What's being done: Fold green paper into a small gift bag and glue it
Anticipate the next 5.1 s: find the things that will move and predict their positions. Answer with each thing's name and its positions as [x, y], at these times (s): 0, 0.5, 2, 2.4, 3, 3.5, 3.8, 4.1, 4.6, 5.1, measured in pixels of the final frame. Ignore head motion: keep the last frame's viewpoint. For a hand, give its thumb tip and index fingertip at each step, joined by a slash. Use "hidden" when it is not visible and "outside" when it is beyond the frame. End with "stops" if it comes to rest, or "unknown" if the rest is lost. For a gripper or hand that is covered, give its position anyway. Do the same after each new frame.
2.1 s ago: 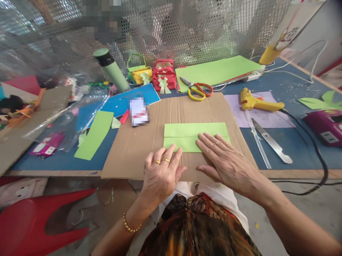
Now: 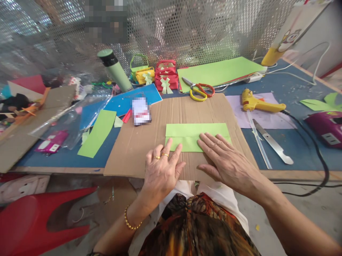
left hand: [182, 160]/[180, 145] [189, 162]/[180, 145] [205, 168]/[193, 141] [209, 168]/[193, 141] [205, 168]/[193, 141] [206, 168]/[192, 141] [203, 145]/[196, 137] [201, 137]/[205, 124] [213, 144]/[205, 123] [211, 144]/[205, 122]
right hand: [198, 165]/[197, 141] [197, 165]/[197, 140] [219, 150]/[216, 129] [211, 154]/[211, 132] [225, 148]/[222, 124] [210, 176]/[211, 151] [207, 176]/[211, 151] [206, 178]/[211, 150] [208, 174]/[212, 158] [243, 161]/[243, 162]

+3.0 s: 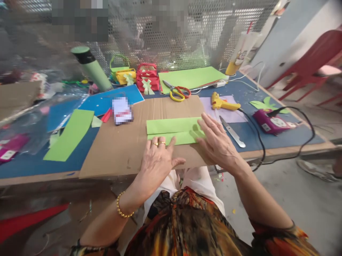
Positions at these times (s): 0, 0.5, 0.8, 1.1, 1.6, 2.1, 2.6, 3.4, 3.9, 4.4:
left hand: [184, 159]/[174, 137] [185, 159]/[173, 137] [182, 139]/[176, 133] [181, 133]/[184, 121] [190, 138]/[184, 121] [189, 138]/[184, 120] [189, 137]/[183, 120] [189, 138]/[184, 120] [190, 137]/[184, 122] [165, 138]/[167, 138]
right hand: [199, 139]/[196, 119] [188, 165]/[189, 144] [186, 165]/[189, 144] [185, 167]/[189, 143] [186, 162]/[190, 150] [212, 148]/[213, 150] [193, 142]/[201, 146] [213, 138]/[221, 143] [187, 130]/[185, 131] [187, 140]/[182, 130]

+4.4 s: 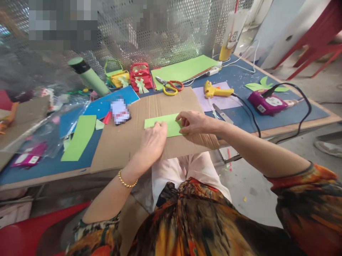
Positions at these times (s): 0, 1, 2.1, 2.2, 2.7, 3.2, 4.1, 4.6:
left hand: [160, 131]/[162, 132] [169, 137]/[165, 137] [182, 155]/[172, 132] [187, 161]/[176, 135] [157, 164]/[142, 143] [177, 137]/[175, 122] [180, 139]/[174, 122] [179, 139]/[174, 122]
right hand: [182, 131]/[177, 123] [180, 123]/[175, 122] [179, 126]/[175, 123] [178, 126]/[175, 123] [180, 124]/[175, 123] [186, 119]/[178, 119] [192, 151]/[199, 134] [186, 157]/[187, 136]

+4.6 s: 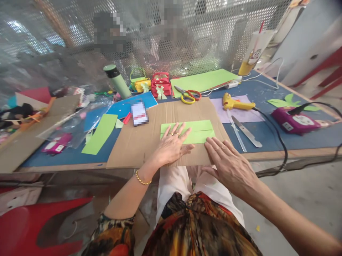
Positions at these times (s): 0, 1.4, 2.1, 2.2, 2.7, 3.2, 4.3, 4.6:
creased green paper sheet: [188, 132] [186, 132] [185, 141] [186, 141] [182, 144] [179, 143] [184, 144] [185, 142]
left hand: [196, 146]/[190, 129] [175, 166]/[170, 145] [181, 140]/[183, 128] [178, 140]/[180, 129] [166, 134]/[170, 131] [158, 138]/[166, 122] [150, 151]/[166, 150] [165, 151]/[170, 152]
right hand: [202, 166]/[204, 144] [201, 164]/[200, 141] [204, 161]/[201, 146] [202, 163]/[202, 147] [197, 159]/[194, 146] [192, 155]/[180, 153] [213, 153]/[198, 149] [210, 149]/[200, 151]

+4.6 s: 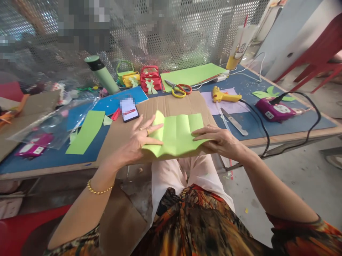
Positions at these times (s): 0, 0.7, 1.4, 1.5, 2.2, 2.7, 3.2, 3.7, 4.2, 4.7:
creased green paper sheet: [177, 134] [176, 127] [176, 127] [175, 127] [175, 127] [174, 128] stops
left hand: [158, 145]/[163, 146] [156, 125]/[146, 107] [156, 128]/[161, 127] [155, 129]/[160, 126] [153, 130]/[160, 128] [152, 130]/[159, 127] [155, 131]/[157, 127] [149, 134]/[155, 129] [151, 133]/[156, 138] [150, 140]/[156, 133]
right hand: [201, 140]/[192, 143] [195, 123]/[202, 104] [198, 124]/[197, 128] [197, 124]/[196, 128] [195, 125]/[195, 127] stops

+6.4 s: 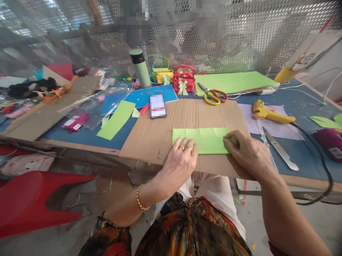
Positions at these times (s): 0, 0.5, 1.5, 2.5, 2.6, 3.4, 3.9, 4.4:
left hand: [191, 152]/[196, 143] [192, 156]/[195, 145] [206, 165]/[196, 146] [201, 171]/[205, 151] [200, 170]/[205, 151] [200, 170]/[205, 150] [197, 166]/[202, 151] [200, 170]/[206, 150]
right hand: [227, 141]/[226, 139] [227, 141]/[226, 139] [228, 141]/[226, 139] [229, 140]/[230, 128] [229, 139]/[229, 128] [232, 138]/[228, 132] [197, 178]/[201, 150] [230, 174]/[240, 153]

